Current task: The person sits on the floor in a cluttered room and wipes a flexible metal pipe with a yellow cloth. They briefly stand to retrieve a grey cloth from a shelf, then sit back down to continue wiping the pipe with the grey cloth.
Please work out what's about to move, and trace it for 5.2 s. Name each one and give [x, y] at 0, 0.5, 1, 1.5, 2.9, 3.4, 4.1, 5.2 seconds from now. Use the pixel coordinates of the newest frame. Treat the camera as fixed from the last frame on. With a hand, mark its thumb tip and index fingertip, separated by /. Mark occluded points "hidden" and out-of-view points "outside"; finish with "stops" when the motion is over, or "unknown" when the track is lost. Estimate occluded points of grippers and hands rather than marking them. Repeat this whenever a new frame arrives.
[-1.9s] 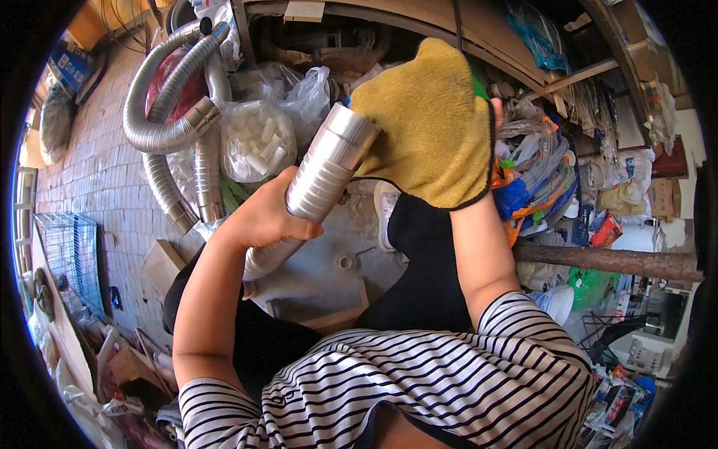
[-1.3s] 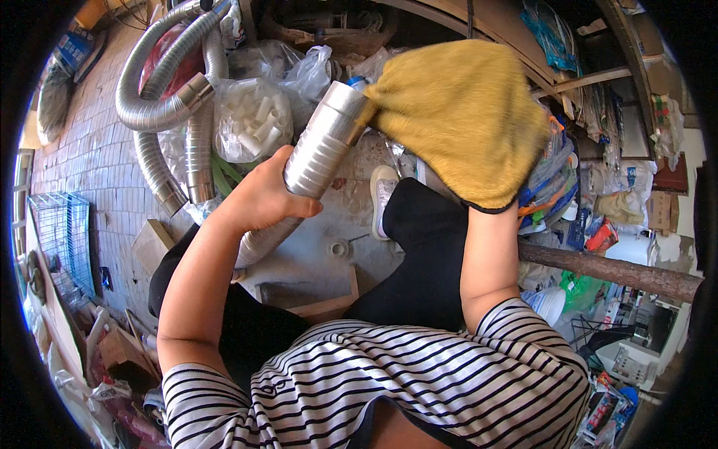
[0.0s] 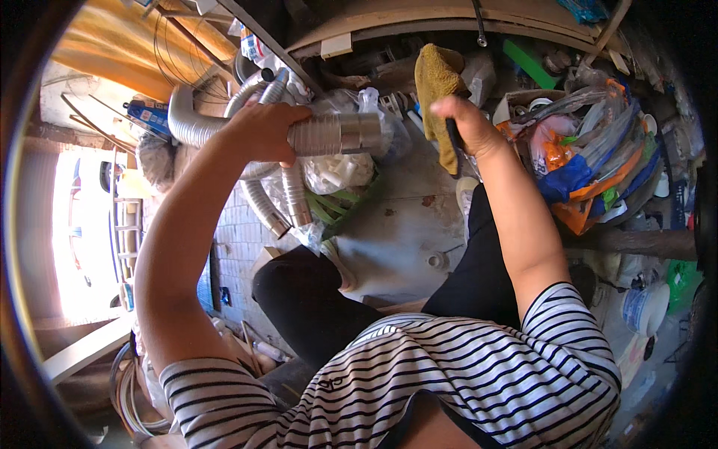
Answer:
flexible corrugated metal pipe: [211, 131] [314, 154] [251, 131] [261, 122] [267, 158] [276, 160] [280, 163] [275, 159]
two-sided yellow and grey cloth: [438, 95] [421, 121] [392, 151] [383, 187] [355, 199] [354, 223] [362, 222] [367, 212]
left hand: [282, 159]/[307, 114] [295, 176]/[320, 141] [318, 170]/[343, 135] [327, 177]/[350, 151] [319, 170]/[322, 171] [319, 167]/[323, 167] [317, 165]/[320, 164] [303, 157]/[318, 154]
right hand: [435, 105]/[418, 99] [435, 141]/[418, 114] [384, 180]/[368, 142] [381, 167]/[379, 157] [339, 221]/[334, 191] [338, 205]/[341, 203] [345, 206]/[350, 193] [349, 188]/[343, 185]

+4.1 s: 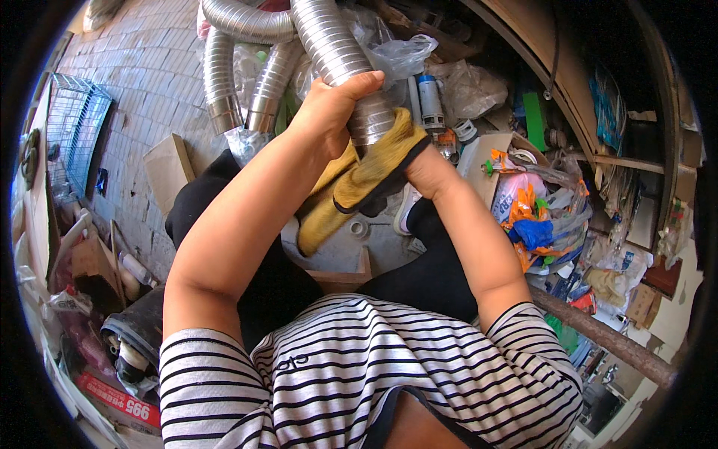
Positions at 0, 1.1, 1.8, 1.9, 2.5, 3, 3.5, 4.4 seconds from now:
flexible corrugated metal pipe: [323, 34] [323, 25] [313, 16] [321, 22] [316, 25] [314, 5] stops
two-sided yellow and grey cloth: [372, 171] [403, 168] [469, 136] [448, 130] [428, 132] [350, 197] [441, 105] [437, 142]
left hand: [382, 74]/[368, 73] [376, 51]/[375, 60] [346, 23]/[366, 38] [352, 35]/[368, 46] [360, 55]/[364, 59] [349, 41]/[365, 45] [356, 49]/[377, 58] [337, 18]/[354, 14]
right hand: [372, 143]/[368, 126] [414, 132]/[380, 115] [436, 145]/[444, 81] [405, 124]/[428, 83] [399, 126]/[410, 94] [362, 132]/[349, 136] [398, 146]/[399, 109] [396, 152]/[394, 139]

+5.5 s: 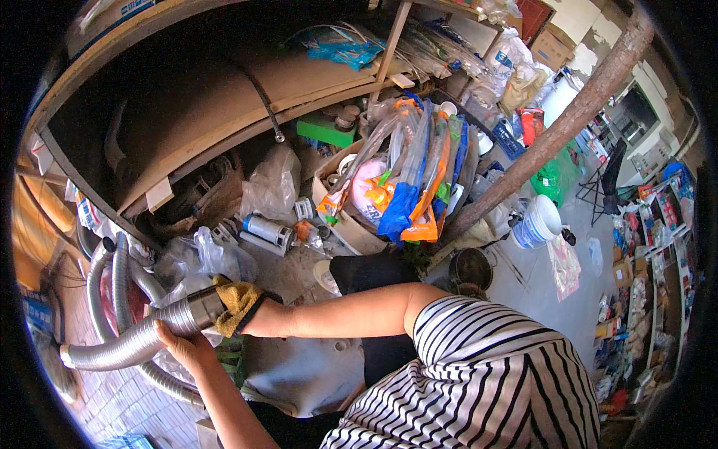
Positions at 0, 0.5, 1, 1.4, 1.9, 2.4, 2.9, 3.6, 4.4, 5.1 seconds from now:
flexible corrugated metal pipe: [140, 341] [133, 325] [147, 324] [146, 321] [146, 325] [147, 323] [144, 319] [151, 329] [131, 327] [125, 327]
two-sided yellow and grey cloth: [238, 304] [243, 332] [245, 312] [245, 316] [252, 301] [258, 304] [238, 268] [225, 322] [261, 320] [239, 305]
left hand: [151, 323]/[153, 303] [159, 320]/[167, 303] [153, 316]/[153, 300] [162, 312]/[163, 298] [152, 314]/[160, 300] [148, 312]/[159, 296] [130, 326]/[143, 294] [164, 320]/[171, 307] [146, 314]/[148, 311] [151, 312]/[155, 315]
right hand: [217, 319]/[213, 302] [233, 348]/[233, 348] [226, 324]/[216, 311] [235, 319]/[237, 320] [234, 321]/[224, 303] [263, 280]/[243, 285] [213, 259]/[202, 241] [223, 333]/[203, 318] [245, 303]/[238, 308] [224, 291]/[214, 281]

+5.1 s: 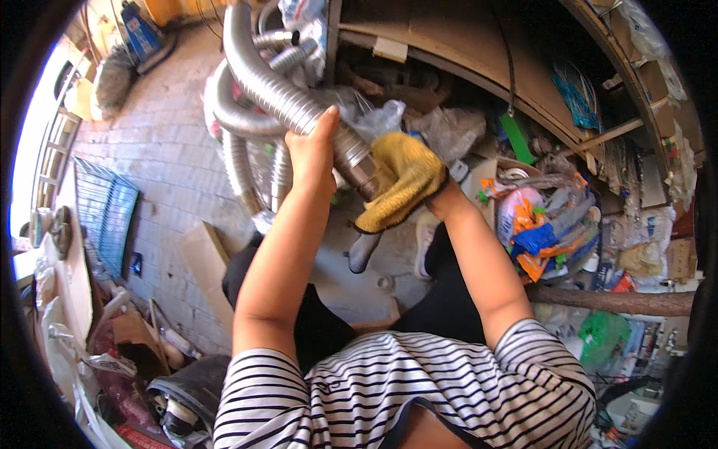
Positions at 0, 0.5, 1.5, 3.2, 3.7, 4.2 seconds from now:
flexible corrugated metal pipe: [278, 95] [247, 85] hidden hidden hidden hidden
two-sided yellow and grey cloth: [399, 180] [405, 167] outside hidden hidden hidden
left hand: [331, 109]/[319, 116] [277, 107]/[257, 114] outside [612, 391]/[614, 387] [575, 381]/[573, 373] outside
right hand: [405, 160]/[395, 145] [424, 151]/[401, 150] [627, 213]/[597, 219] unknown

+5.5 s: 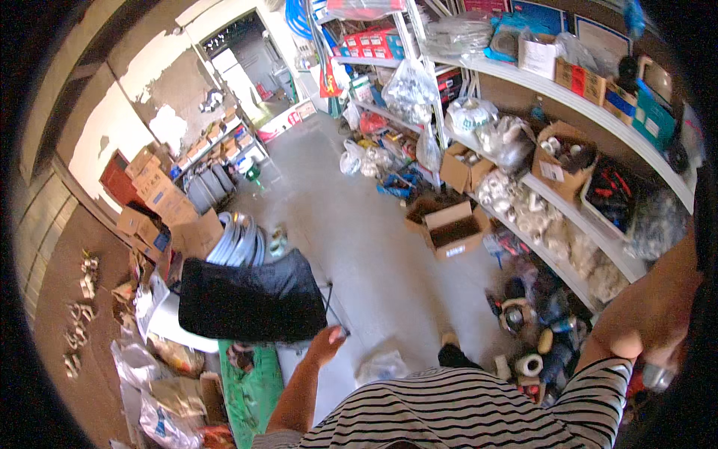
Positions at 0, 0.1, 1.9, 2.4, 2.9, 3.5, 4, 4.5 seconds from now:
left hand: [345, 339]/[339, 329] [333, 344]/[328, 346] [476, 319]/[478, 329] [561, 334]/[563, 335] [553, 376]/[551, 374] [553, 415]/[554, 412] unknown
right hand: [686, 241]/[684, 161] [550, 158]/[554, 126] [335, 77]/[325, 76] unknown

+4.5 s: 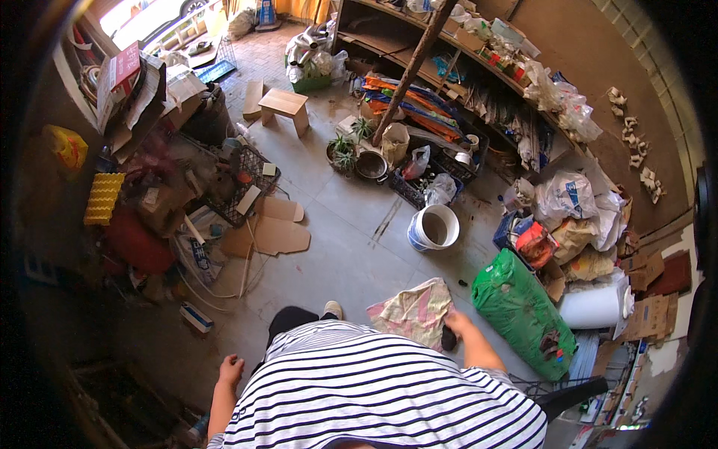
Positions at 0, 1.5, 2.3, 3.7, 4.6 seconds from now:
two-sided yellow and grey cloth: hidden [392, 1] [392, 1] outside [332, 46]
left hand: [236, 363]/[230, 357] [230, 149]/[223, 154] [251, 57]/[250, 61] [334, 1]/[335, 3] [312, 59]/[314, 63]
right hand: [436, 321]/[441, 321] [365, 108]/[368, 109] [355, 49]/[362, 54] outside [330, 42]/[334, 43]

